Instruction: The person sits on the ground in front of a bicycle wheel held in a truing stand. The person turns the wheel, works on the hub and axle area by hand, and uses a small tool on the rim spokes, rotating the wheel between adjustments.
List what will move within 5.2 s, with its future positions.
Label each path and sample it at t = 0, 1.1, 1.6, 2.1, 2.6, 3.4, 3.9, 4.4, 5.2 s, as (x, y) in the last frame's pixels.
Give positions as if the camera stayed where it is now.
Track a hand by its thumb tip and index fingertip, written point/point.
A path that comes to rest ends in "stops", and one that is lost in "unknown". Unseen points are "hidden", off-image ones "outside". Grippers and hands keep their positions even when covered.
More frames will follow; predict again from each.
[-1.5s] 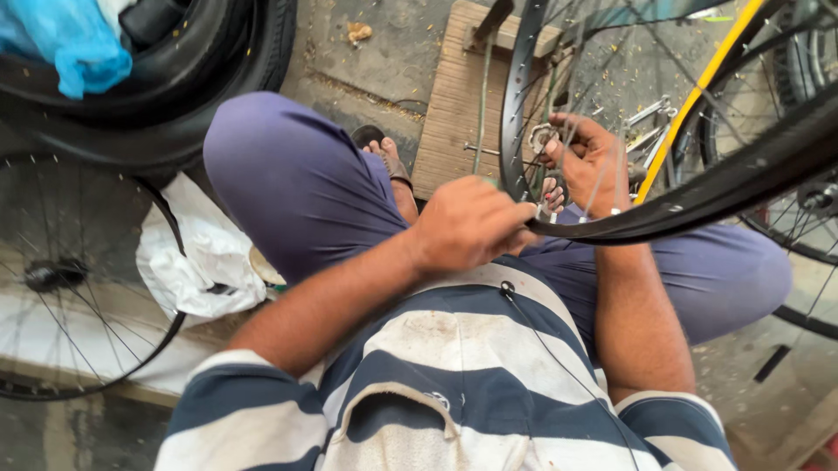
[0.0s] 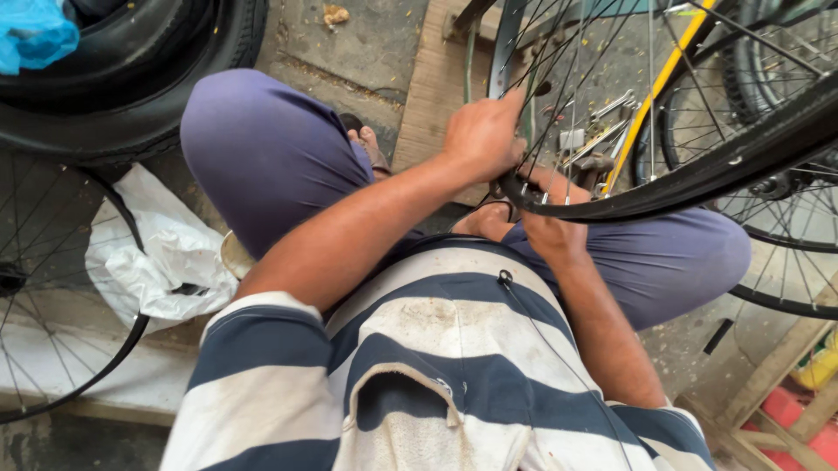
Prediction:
black spoked bicycle wheel: (661, 79) (653, 77) (594, 94) (613, 94) (615, 98) (646, 71) (658, 78) (663, 63) (660, 72)
small round silver spoke wrench: hidden (519, 178) (488, 132) (529, 116) (531, 118) (516, 118) (514, 131) (511, 145) (512, 136)
left hand: (520, 141)/(508, 116) (520, 174)/(514, 138) (527, 107)/(521, 93) (493, 206)/(505, 178) (488, 204)/(497, 184) (527, 87)/(526, 72) (520, 123)/(515, 105) (513, 152)/(523, 133) (518, 142)/(504, 122)
right hand: (517, 188)/(526, 172) (537, 184)/(532, 165) (500, 128)/(500, 114) (536, 117)/(540, 102) (539, 117)/(542, 104) (518, 132)/(516, 115) (523, 159)/(536, 132) (517, 200)/(527, 185) (536, 212)/(548, 195)

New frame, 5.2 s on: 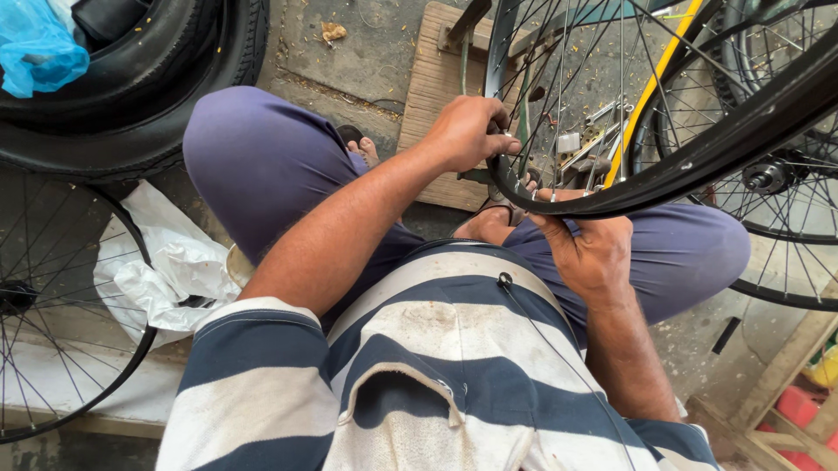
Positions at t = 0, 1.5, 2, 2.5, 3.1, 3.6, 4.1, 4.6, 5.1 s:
black spoked bicycle wheel: (648, 72) (644, 82) (644, 71) (645, 34) (635, 27) (587, 54) (659, 69) (592, 88) (594, 90)
small round silver spoke wrench: (508, 140) hidden hidden (521, 179) (521, 176) (500, 145) (501, 125) (521, 119) (522, 120)
left hand: (514, 145)/(500, 127) (525, 146)/(507, 118) (521, 159)/(505, 126) (509, 169)/(534, 159) (519, 174)/(536, 154) (489, 150)/(479, 123) (589, 178)/(583, 143) (484, 210)/(487, 187) (484, 212)/(493, 187)
right hand: (534, 211)/(544, 194) (526, 204)/(531, 187) (528, 205)/(533, 191) (564, 213)/(575, 197) (552, 210)/(562, 195) (506, 141)/(508, 114) (503, 114)/(511, 100) (528, 115)/(535, 106) (528, 115)/(535, 108)

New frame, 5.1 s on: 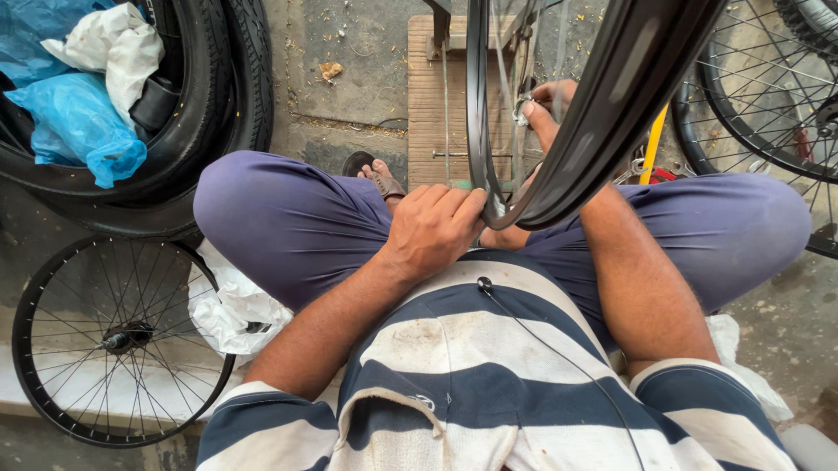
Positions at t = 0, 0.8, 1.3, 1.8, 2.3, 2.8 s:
left hand: (480, 219)/(481, 194) (539, 244)/(513, 196) (442, 140)/(431, 137) (437, 152)/(430, 150) (471, 219)/(465, 192) (487, 230)/(482, 207)

